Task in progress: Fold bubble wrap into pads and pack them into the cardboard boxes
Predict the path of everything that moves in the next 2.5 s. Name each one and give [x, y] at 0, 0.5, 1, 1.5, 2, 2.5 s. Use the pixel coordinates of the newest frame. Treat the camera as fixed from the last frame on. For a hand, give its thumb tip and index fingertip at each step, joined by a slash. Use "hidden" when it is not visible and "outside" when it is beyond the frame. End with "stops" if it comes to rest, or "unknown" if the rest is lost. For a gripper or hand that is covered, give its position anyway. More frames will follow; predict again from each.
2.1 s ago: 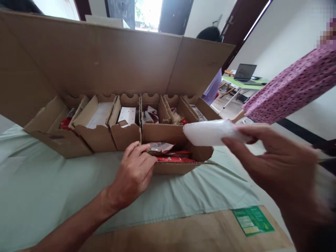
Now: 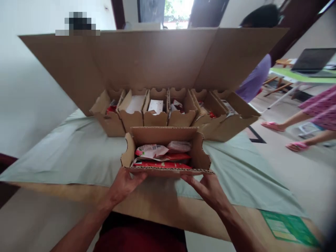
folded bubble wrap pad: [180, 146] [162, 149] [77, 141] [87, 156] [90, 148] hidden
open cardboard box with red snack packets: [165, 155] [153, 161] [60, 160] [69, 155] [78, 146] [87, 121]
left hand: [147, 170]/[149, 168] [127, 182]/[128, 164] [57, 181]/[66, 173] [45, 144]/[45, 138] [75, 173]/[68, 163] [84, 136]/[79, 125]
right hand: [183, 171]/[183, 159] [167, 177]/[166, 172] [82, 158]/[90, 142] [105, 193]/[98, 184] [96, 166]/[93, 154] [97, 141]/[99, 129]

